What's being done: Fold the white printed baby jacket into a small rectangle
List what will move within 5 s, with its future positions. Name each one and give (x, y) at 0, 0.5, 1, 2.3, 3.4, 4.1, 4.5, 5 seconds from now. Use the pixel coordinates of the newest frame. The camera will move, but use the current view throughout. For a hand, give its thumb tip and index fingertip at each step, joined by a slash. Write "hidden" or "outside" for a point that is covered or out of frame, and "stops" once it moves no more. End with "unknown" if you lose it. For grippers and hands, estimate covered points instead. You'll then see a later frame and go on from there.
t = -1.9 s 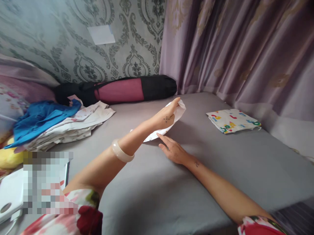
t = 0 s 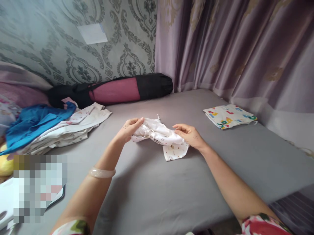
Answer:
white printed baby jacket: (161, 136) (162, 138) (164, 136) (155, 155) (149, 109) (145, 131) (151, 122) (158, 127)
left hand: (146, 119)/(145, 125) (145, 124)/(142, 127) (146, 126)/(144, 131) (134, 130)/(133, 131) (117, 92)/(117, 95) (118, 112)/(121, 113) (125, 111)/(123, 114) (121, 105)/(127, 102)
right hand: (175, 131)/(173, 128) (175, 136)/(173, 134) (182, 124)/(180, 125) (173, 126)/(174, 127) (175, 88)/(175, 93) (177, 111)/(175, 113) (179, 104)/(177, 107) (184, 103)/(178, 106)

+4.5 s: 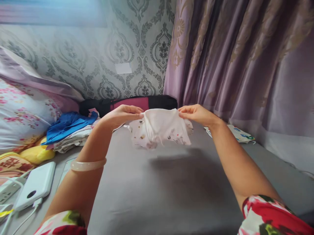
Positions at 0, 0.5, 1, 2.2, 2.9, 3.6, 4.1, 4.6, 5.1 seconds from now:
white printed baby jacket: (160, 128) (165, 132) (158, 125) (161, 159) (161, 166) (160, 156) (161, 155) stops
left hand: (144, 118)/(142, 121) (143, 114)/(145, 113) (141, 108)/(140, 110) (137, 128)/(139, 131) (148, 140)/(148, 140) (148, 134)/(147, 135) (142, 135)/(139, 140) (131, 144)/(127, 148) (125, 147)/(122, 149)
right hand: (180, 116)/(179, 119) (184, 116)/(180, 119) (177, 108)/(178, 111) (178, 126)/(179, 129) (171, 139)/(172, 140) (170, 133)/(170, 135) (176, 132)/(178, 139) (190, 143)/(193, 147) (197, 146)/(198, 146)

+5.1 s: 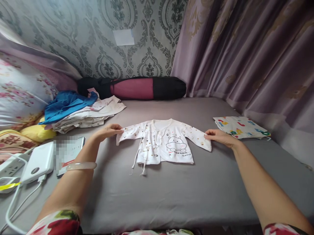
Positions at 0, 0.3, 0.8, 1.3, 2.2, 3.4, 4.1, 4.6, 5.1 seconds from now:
left hand: (126, 132)/(123, 133) (126, 124)/(125, 125) (128, 122)/(130, 122) (145, 122)/(147, 123) (129, 130)/(128, 126) (136, 156)/(139, 151) (158, 154)/(162, 153) (157, 154)/(155, 153) (152, 154)/(154, 157)
right hand: (203, 137)/(205, 137) (203, 130)/(204, 130) (199, 125)/(198, 126) (173, 121)/(172, 122) (187, 130)/(184, 129) (191, 155)/(182, 149) (169, 151)/(167, 154) (163, 150)/(162, 149) (165, 144)/(165, 145)

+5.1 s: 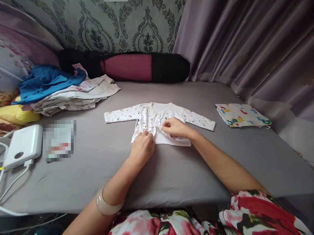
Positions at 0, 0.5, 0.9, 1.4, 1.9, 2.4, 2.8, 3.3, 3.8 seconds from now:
left hand: (150, 140)/(151, 143) (158, 131)/(160, 133) (163, 134)/(167, 136) (164, 146)/(165, 150) (144, 137)/(148, 137) (144, 136)/(146, 136) (146, 135)/(146, 137) (150, 138)/(153, 131) (143, 131)/(144, 130)
right hand: (163, 130)/(163, 131) (162, 123)/(163, 124) (161, 125)/(162, 126) (161, 135)/(161, 137) (160, 112)/(160, 114) (157, 115)/(157, 113) (162, 110)/(159, 109) (146, 111)/(145, 109) (142, 113)/(144, 107)

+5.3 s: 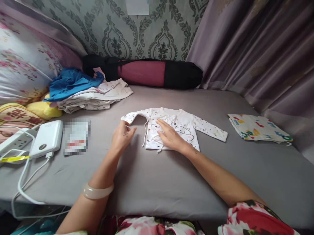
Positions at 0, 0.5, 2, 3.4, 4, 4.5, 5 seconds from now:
left hand: (135, 127)/(130, 125) (130, 119)/(128, 119) (162, 140)/(165, 142) (197, 125)/(197, 126) (170, 113)/(168, 115) (168, 123)/(164, 124) (167, 123)/(166, 124)
right hand: (159, 131)/(155, 122) (176, 143)/(171, 135) (199, 136)/(195, 136) (193, 155)/(199, 162) (191, 139)/(188, 133) (185, 149)/(185, 135) (186, 149)/(186, 136)

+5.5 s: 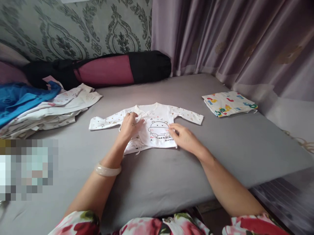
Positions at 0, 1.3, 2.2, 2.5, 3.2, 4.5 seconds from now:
left hand: (142, 120)/(139, 118) (153, 141)/(153, 132) (152, 137)/(151, 128) (153, 139)/(150, 128) (149, 137)/(144, 127) (120, 129)/(120, 128)
right hand: (171, 131)/(167, 129) (152, 131)/(152, 123) (159, 103)/(158, 104) (159, 102)/(158, 104) (136, 107)/(136, 106) (139, 135)/(144, 121)

